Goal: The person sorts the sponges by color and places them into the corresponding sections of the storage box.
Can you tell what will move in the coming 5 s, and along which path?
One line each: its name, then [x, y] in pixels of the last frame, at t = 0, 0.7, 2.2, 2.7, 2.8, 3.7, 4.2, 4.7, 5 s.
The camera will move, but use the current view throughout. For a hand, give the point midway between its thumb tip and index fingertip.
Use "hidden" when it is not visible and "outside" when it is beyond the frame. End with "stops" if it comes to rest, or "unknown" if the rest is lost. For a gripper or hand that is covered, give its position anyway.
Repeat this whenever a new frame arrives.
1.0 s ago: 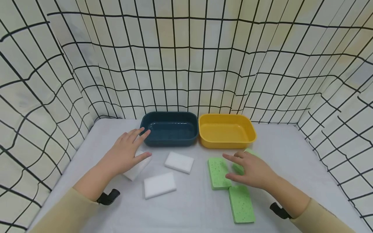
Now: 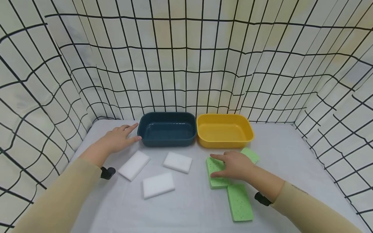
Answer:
green sponge: [217, 172] [216, 171] [212, 161] [214, 157] [214, 156] [213, 145] [201, 135] [183, 127] [172, 127]
right hand: [203, 166] [201, 166] [207, 165] [209, 161] [210, 160] [209, 150] [198, 139] [180, 129] [168, 128]

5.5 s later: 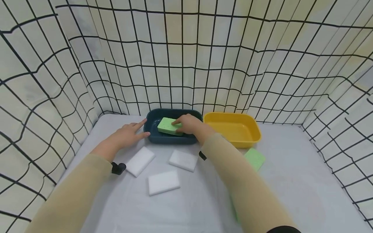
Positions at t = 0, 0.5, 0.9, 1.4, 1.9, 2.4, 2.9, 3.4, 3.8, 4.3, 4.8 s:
green sponge: [234, 208] [234, 208] [234, 208] [234, 208] [234, 208] [234, 208] [234, 208] [234, 208] [255, 204] [258, 203] [246, 191]
right hand: [166, 128] [160, 131] [162, 129] [167, 128] [181, 131] [210, 156] [231, 183] [230, 192] [231, 193] [234, 189] [225, 177]

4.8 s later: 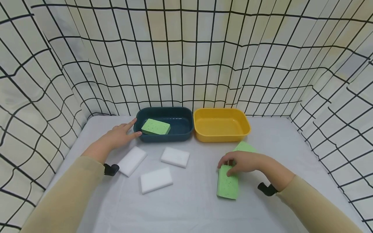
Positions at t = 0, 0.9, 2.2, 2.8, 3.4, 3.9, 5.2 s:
green sponge: [228, 182] [218, 177] [208, 171] [206, 159] [193, 132] [180, 120] [177, 127]
right hand: [215, 172] [208, 169] [201, 169] [199, 159] [188, 133] [174, 122] [171, 128]

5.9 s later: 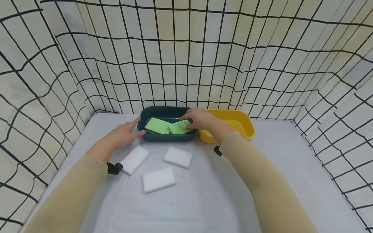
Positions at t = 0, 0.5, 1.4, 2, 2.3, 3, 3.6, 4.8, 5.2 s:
right hand: [175, 125] [183, 128] [236, 150] [241, 155] [238, 155] [238, 155] [238, 158] stops

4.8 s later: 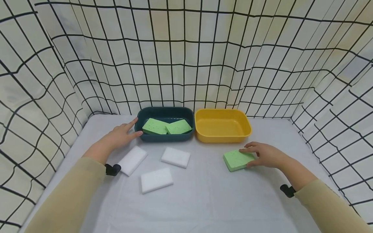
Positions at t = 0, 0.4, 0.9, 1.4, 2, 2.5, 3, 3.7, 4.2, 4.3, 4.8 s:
green sponge: [239, 159] [238, 158] [237, 153] [224, 140] [190, 123] [164, 121] [153, 124] stops
right hand: [234, 159] [235, 157] [233, 153] [220, 142] [186, 125] [160, 121] [150, 125] [149, 121] [152, 121] [152, 121] [153, 118]

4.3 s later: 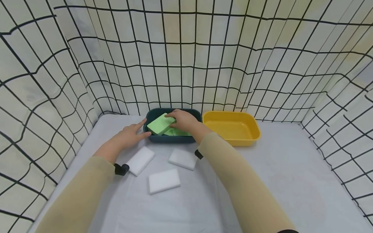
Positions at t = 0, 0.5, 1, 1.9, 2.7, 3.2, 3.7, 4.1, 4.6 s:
right hand: [160, 122] [162, 119] [175, 118] [236, 127] [249, 129] stops

